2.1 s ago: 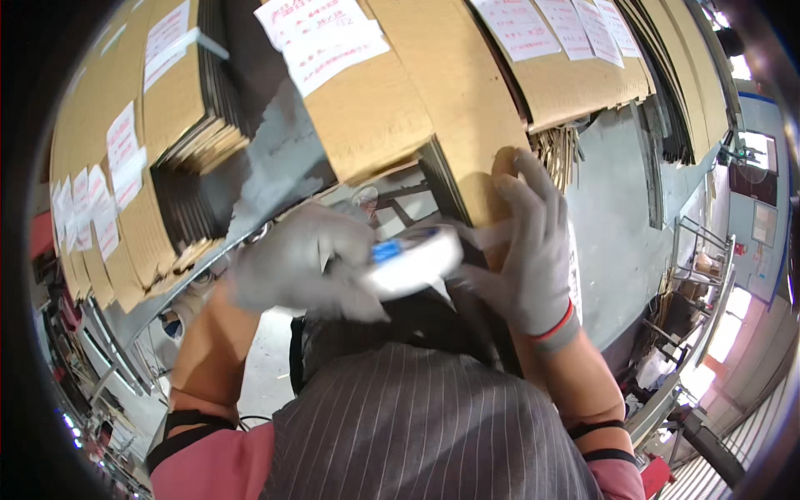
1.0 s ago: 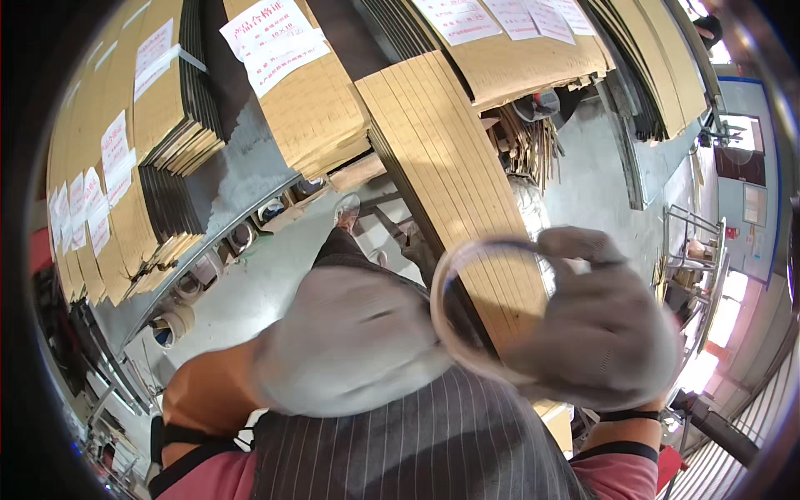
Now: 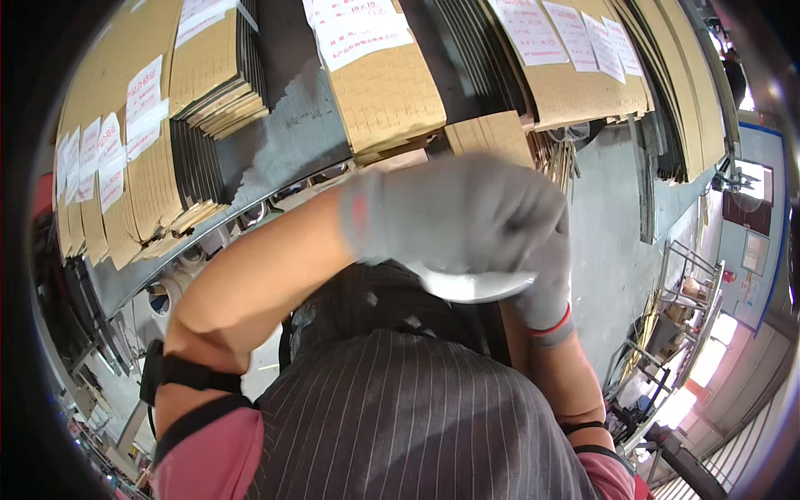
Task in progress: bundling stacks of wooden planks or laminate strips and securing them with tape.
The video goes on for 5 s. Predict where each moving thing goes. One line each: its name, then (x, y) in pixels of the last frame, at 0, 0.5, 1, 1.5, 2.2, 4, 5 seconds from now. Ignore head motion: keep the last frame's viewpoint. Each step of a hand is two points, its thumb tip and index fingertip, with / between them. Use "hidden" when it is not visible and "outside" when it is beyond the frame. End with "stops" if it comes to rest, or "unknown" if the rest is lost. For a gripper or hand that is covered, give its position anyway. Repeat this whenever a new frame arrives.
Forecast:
white tape roll: (478, 278) (550, 155) (599, 48) stops
bundle of tan and black strips: (515, 344) (536, 324) (534, 301) (502, 454) outside (338, 463) (503, 432)
left hand: (531, 264)/(492, 252) (530, 248)/(564, 178) (511, 259)/(546, 255) (396, 390)/(437, 397) (304, 489)/(347, 444) (265, 460)/(274, 421) (360, 301)/(417, 284)
right hand: (495, 237)/(509, 218) (543, 215)/(557, 225) (644, 309)/(659, 241) outside/(582, 456) (339, 484)/(392, 463) (369, 467)/(400, 472) (505, 475)/(528, 451)

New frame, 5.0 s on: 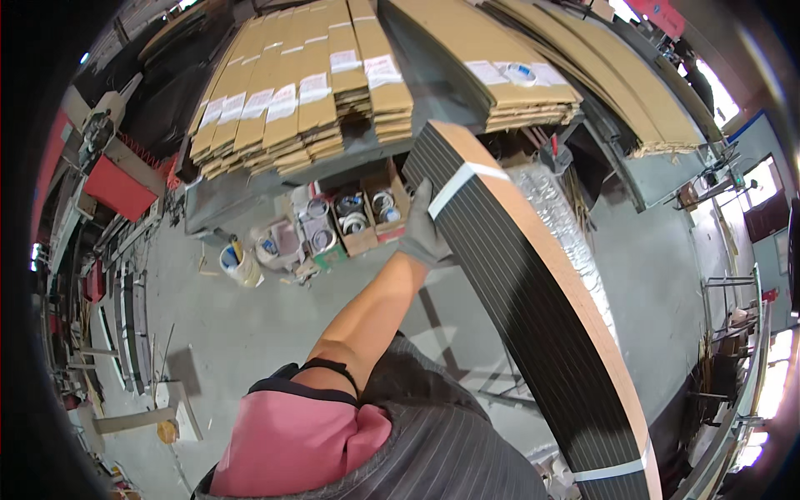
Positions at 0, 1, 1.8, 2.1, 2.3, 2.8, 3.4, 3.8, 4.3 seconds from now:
white tape roll: (521, 72) (521, 72) (480, 82) (497, 105) (529, 145) (546, 127) (496, 152) (471, 166) (563, 134)
bundle of tan and black strips: (550, 312) (434, 40) (452, 65) stops
bundle of tan and black strips: (456, 44) (456, 44) (465, 39) (474, 59) (488, 87) stops
left hand: (418, 180)/(450, 176) (460, 89)/(457, 81) (483, 80)/(488, 81) (498, 101)/(504, 97) (528, 133)/(526, 132) (531, 128)/(518, 136) (498, 197)/(504, 199) (468, 176)/(466, 175) (541, 126)/(538, 128)
right hand: (579, 426)/(597, 394) (581, 260)/(575, 274) (529, 139)/(491, 138) (551, 153)/(510, 151) (589, 185)/(548, 188) (565, 129)/(562, 137) (534, 137)/(533, 126) (513, 142)/(509, 114) (568, 122)/(564, 131)

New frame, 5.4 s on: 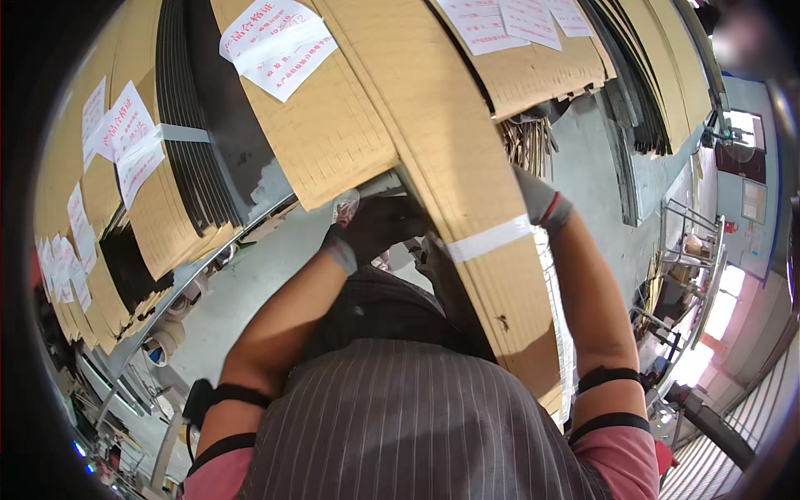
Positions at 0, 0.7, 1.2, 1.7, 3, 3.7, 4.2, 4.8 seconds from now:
white tape roll: hidden (562, 210) (557, 181) (372, 214) (549, 218) (532, 21) stops
bundle of tan and black strips: (456, 162) (456, 162) (482, 238) (507, 322) (507, 322) (489, 341) (482, 368) (428, 455)
left hand: (416, 238)/(423, 214) (513, 252)/(502, 204) (534, 323)/(528, 317) (390, 227)/(394, 226) (522, 271)/(516, 229) (433, 285)/(439, 249) (409, 373)/(470, 354) outside
right hand: (490, 184)/(484, 170) (570, 213)/(549, 197) (560, 198)/(549, 191) (511, 173)/(501, 162) (579, 263)/(573, 227) (650, 368)/(697, 245) (554, 458)/(562, 419) (465, 476)/(467, 426)

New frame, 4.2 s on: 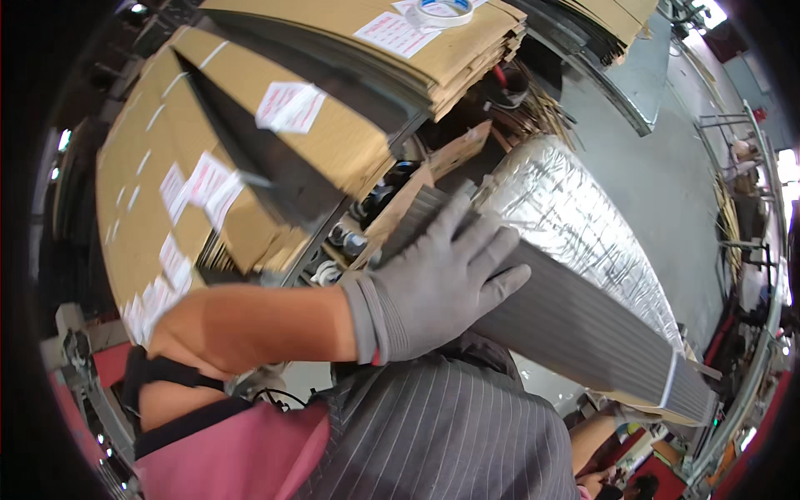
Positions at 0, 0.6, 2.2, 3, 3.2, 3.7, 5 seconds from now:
bundle of tan and black strips: (569, 319) (515, 435) (432, 484) (476, 451) (475, 439) (550, 415) (284, 57)
left hand: (468, 305)/(515, 262) outside/(522, 439) (402, 464)/(418, 451) outside/(401, 441) (337, 380)/(332, 360) (394, 340)/(428, 340) (347, 111)/(312, 125)
right hand: (677, 405)/(675, 357) (573, 436)/(566, 381) (429, 495)/(475, 444) (465, 455)/(497, 418) (487, 451)/(495, 431) (702, 455)/(723, 445) (549, 191)/(528, 163)

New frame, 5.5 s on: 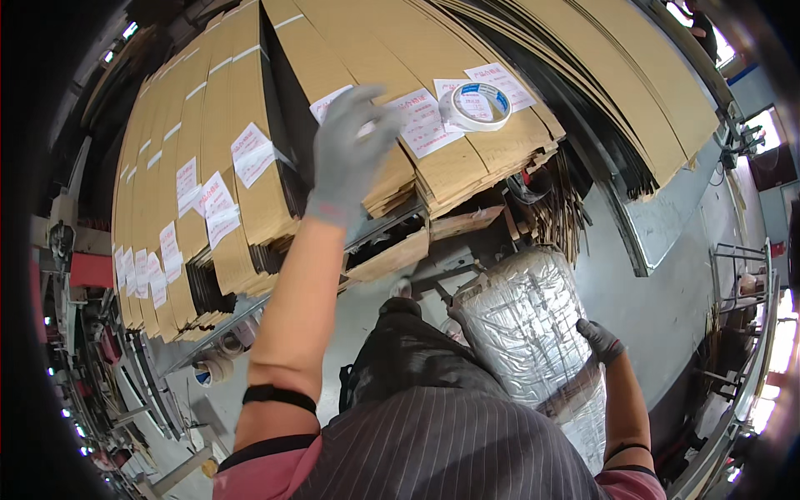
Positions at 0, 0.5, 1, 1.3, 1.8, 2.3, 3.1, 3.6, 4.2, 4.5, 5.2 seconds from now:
white tape roll: (479, 106) (407, 167) (394, 191) (389, 185) (439, 281) (518, 305) (464, 300) (434, 296) (454, 270) (442, 279) (434, 268)
bundle of tan and black strips: (381, 75) (381, 75) (354, 69) (370, 76) (402, 124) (433, 136) (433, 136) (420, 158) (422, 157) (428, 162) (434, 164)
left hand: (404, 125)/(381, 103) (419, 126)/(411, 126) (400, 149)/(399, 148) (398, 149)/(403, 148) (451, 236)/(448, 227) (513, 261)/(505, 247) (460, 276)/(469, 271) (414, 320)/(375, 298) (458, 265)/(451, 253) (452, 276)/(449, 269) (432, 271)/(438, 273)
right hand: (578, 320)/(567, 323) (474, 176)/(472, 136) (550, 182)/(520, 179) (496, 199)/(444, 197) (546, 272)/(485, 258) (574, 337)/(561, 295) (488, 251)/(492, 203) (470, 268)/(465, 212) (473, 272)/(464, 209) (472, 268)/(467, 212) (470, 258)/(466, 201)

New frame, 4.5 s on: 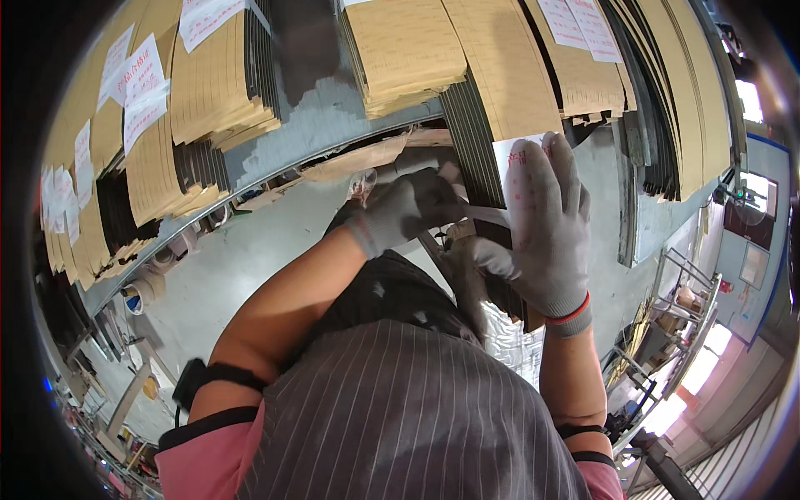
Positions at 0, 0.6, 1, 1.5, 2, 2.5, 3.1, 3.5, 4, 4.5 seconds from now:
white tape roll: (438, 210) (425, 190) (471, 199) (570, 224) (559, 276) (544, 327) (426, 202) (604, 223) (605, 193) (431, 180)
bundle of tan and black strips: (502, 69) (501, 73) (503, 63) (494, 58) (515, 63) (524, 170) (512, 154) (531, 214) (528, 238) (528, 278)
left hand: (459, 215)/(453, 203) (428, 197)/(432, 200) (551, 267)/(561, 269) (543, 196)/(563, 191) (546, 234)/(586, 208) (511, 363)/(486, 352) (419, 225)/(403, 206) (575, 252)/(569, 191) (560, 339)/(557, 331) (449, 190)/(447, 184)
right hand: (500, 219)/(526, 151) (504, 208)/(531, 138) (515, 227)/(552, 189) (588, 259)/(603, 205) (538, 181)/(532, 181) (591, 298)/(584, 293) (495, 232)/(518, 160) (610, 219)/(599, 199) (608, 208)/(605, 211) (534, 186)/(523, 167)

